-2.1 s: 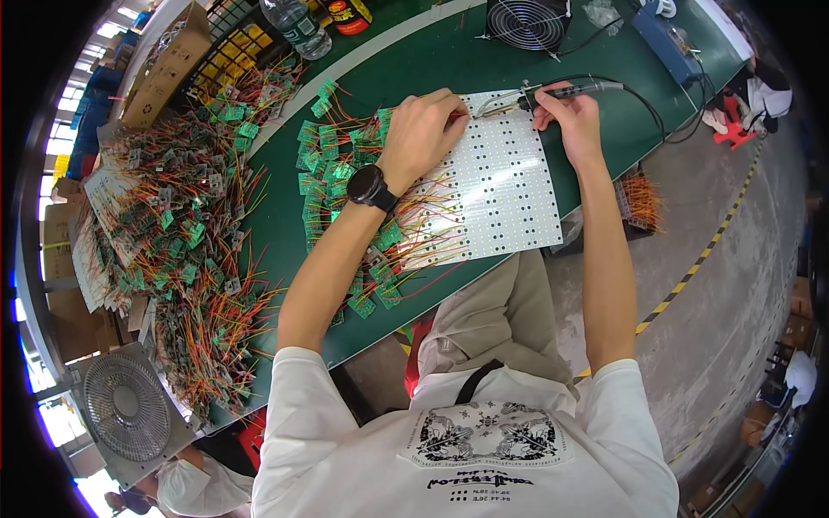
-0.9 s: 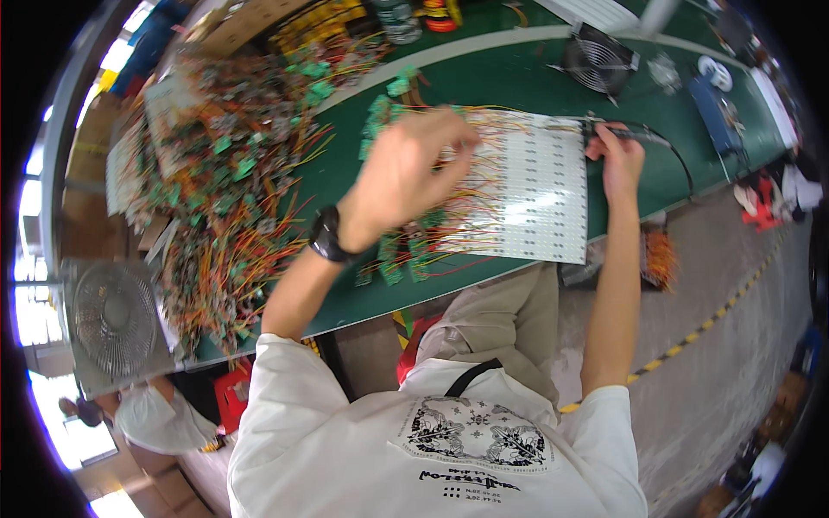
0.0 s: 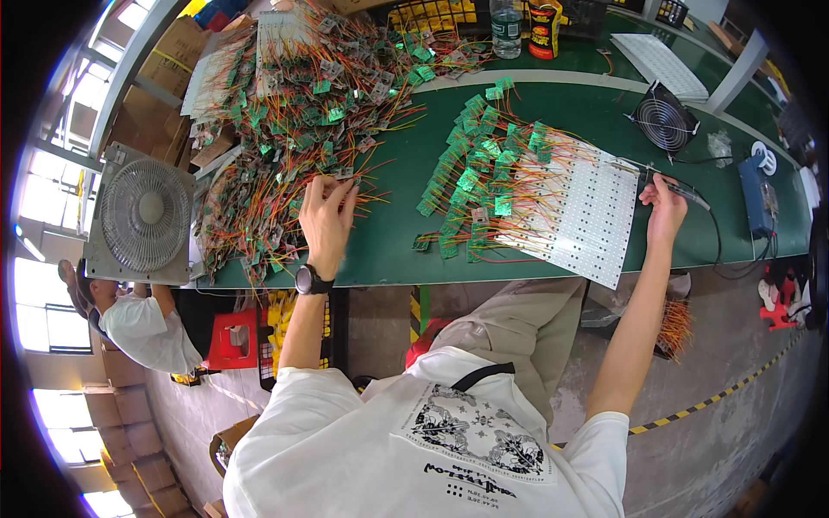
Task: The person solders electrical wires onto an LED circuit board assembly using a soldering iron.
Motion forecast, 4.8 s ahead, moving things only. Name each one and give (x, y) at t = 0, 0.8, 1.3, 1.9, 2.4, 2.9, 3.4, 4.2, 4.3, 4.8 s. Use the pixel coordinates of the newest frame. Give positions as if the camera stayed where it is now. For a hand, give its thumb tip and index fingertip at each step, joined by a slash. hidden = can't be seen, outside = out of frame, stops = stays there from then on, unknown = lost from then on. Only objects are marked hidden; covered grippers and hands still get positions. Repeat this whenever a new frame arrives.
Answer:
small green circuit board with wires: (345, 177) (384, 207) hidden hidden hidden hidden hidden hidden hidden hidden
left hand: (354, 193)/(351, 182) (372, 194)/(370, 193) (549, 162)/(546, 162) (597, 166)/(595, 163) (588, 164)/(587, 160) (580, 168)/(580, 161) (582, 166)/(579, 161) (581, 166)/(579, 162) (580, 167)/(579, 161) (595, 173)/(592, 160)

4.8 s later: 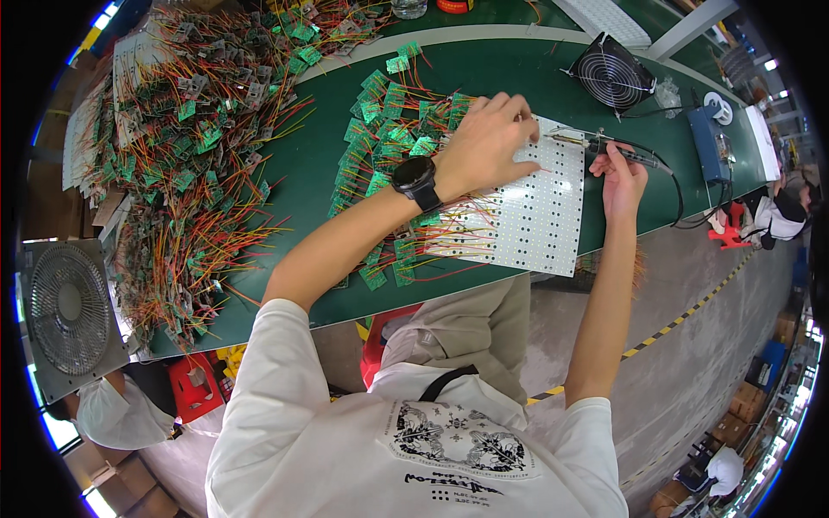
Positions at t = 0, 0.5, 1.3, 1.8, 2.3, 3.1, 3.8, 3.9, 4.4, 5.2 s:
small green circuit board with wires: hidden hidden hidden hidden hidden hidden (246, 199) (271, 214) (366, 181) (514, 182)
left hand: (536, 150)/(530, 134) (524, 165)/(519, 154) (514, 145)/(512, 141) (512, 142)/(509, 139) (512, 143)/(509, 140) (422, 198)/(407, 191) (261, 187)/(254, 191) (258, 194)/(260, 197) (364, 171)/(360, 165) (561, 121)/(565, 124)

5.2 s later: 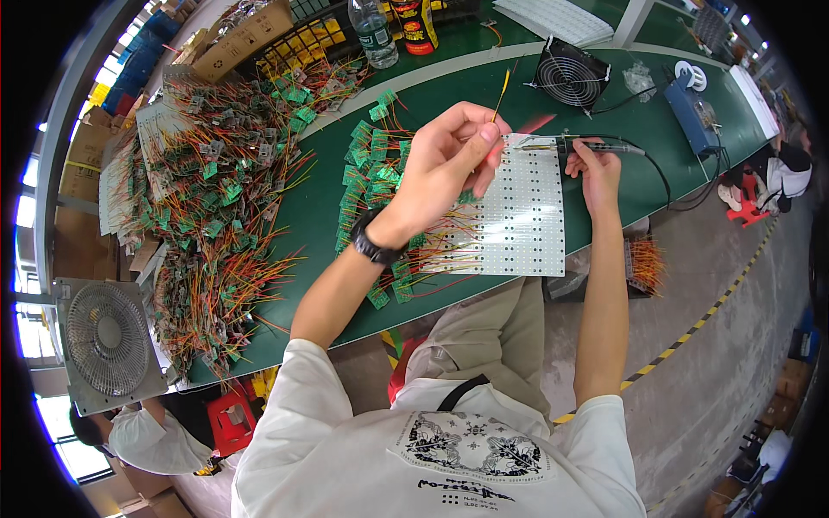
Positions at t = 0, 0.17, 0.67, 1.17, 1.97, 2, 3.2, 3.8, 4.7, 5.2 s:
small green circuit board with wires: (466, 196) hidden hidden hidden (487, 181) (485, 181) hidden hidden hidden hidden
left hand: (493, 133)/(502, 134) (410, 236)/(440, 245) (193, 511)/(197, 516) outside (498, 139)/(504, 140) (495, 137)/(502, 139) (491, 166)/(486, 166) (490, 167)/(486, 165) (512, 180)/(498, 180) (502, 171)/(494, 169)

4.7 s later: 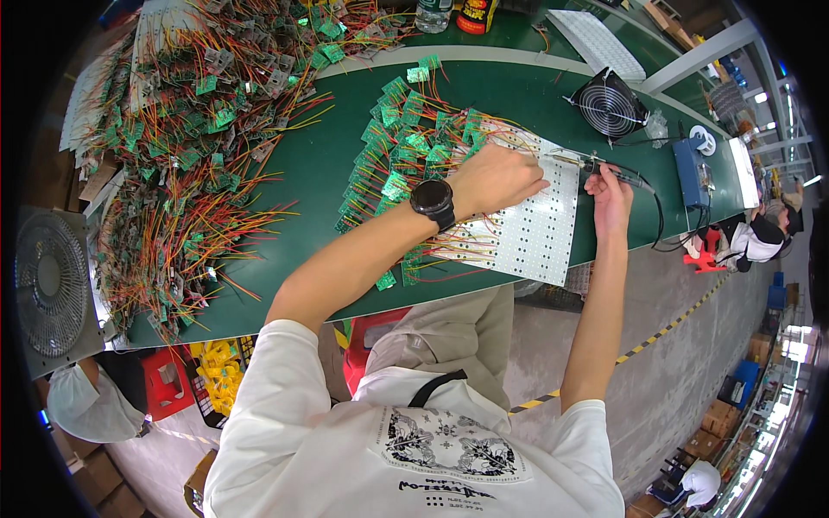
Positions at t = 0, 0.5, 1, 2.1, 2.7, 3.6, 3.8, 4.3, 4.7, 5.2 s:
bunch of small wired circuit boards: hidden hidden hidden hidden hidden hidden hidden (267, 109) (281, 158) (285, 174)
left hand: (544, 185)/(527, 181) (533, 173)/(524, 169) (529, 173)/(517, 171) unknown
right hand: (605, 166)/(600, 164) (606, 180)/(602, 175) (600, 183)/(596, 178) (599, 183)/(594, 177) (605, 176)/(600, 173) (599, 174)/(594, 171) stops

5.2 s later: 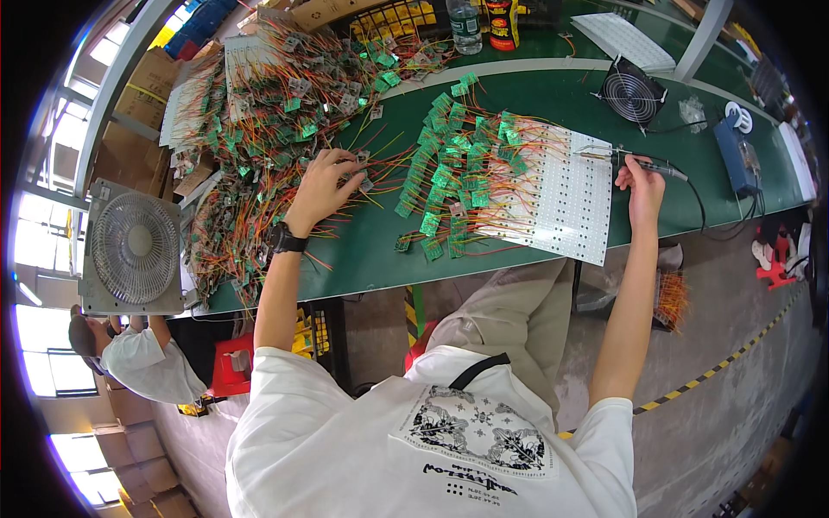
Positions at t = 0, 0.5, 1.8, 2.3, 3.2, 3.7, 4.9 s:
soldering iron: (639, 162) (639, 163) (640, 162) (640, 161) (645, 166) (646, 165) (642, 179)
small green circuit board with wires: hidden (360, 167) (383, 224) (375, 238) hidden hidden hidden
left hand: (361, 176)/(355, 169) (360, 169)/(355, 168) (374, 222)/(373, 214) (370, 225)/(375, 219) (555, 117)/(564, 105) (560, 154)/(560, 148) (551, 164)/(550, 162)
right hand: (630, 159)/(626, 157) (630, 159)/(627, 158) (631, 158)/(628, 156) (632, 157)/(629, 155) (640, 162)/(637, 161) (645, 162)/(641, 160) (634, 175)/(632, 171)

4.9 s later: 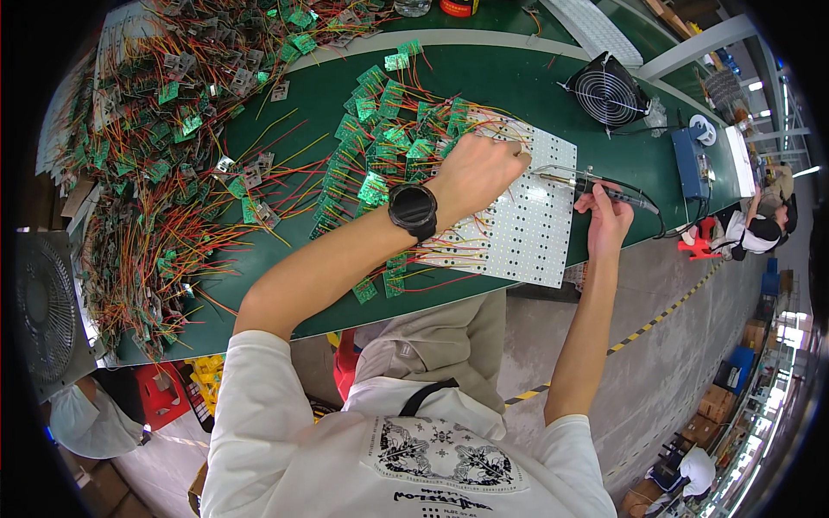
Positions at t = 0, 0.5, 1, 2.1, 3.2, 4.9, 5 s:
left hand: (508, 168)/(507, 165) (509, 171)/(508, 166) (509, 170)/(509, 165) (521, 176)/(510, 169) (519, 170)/(514, 163) (518, 188)/(519, 179) (515, 189)/(515, 183)

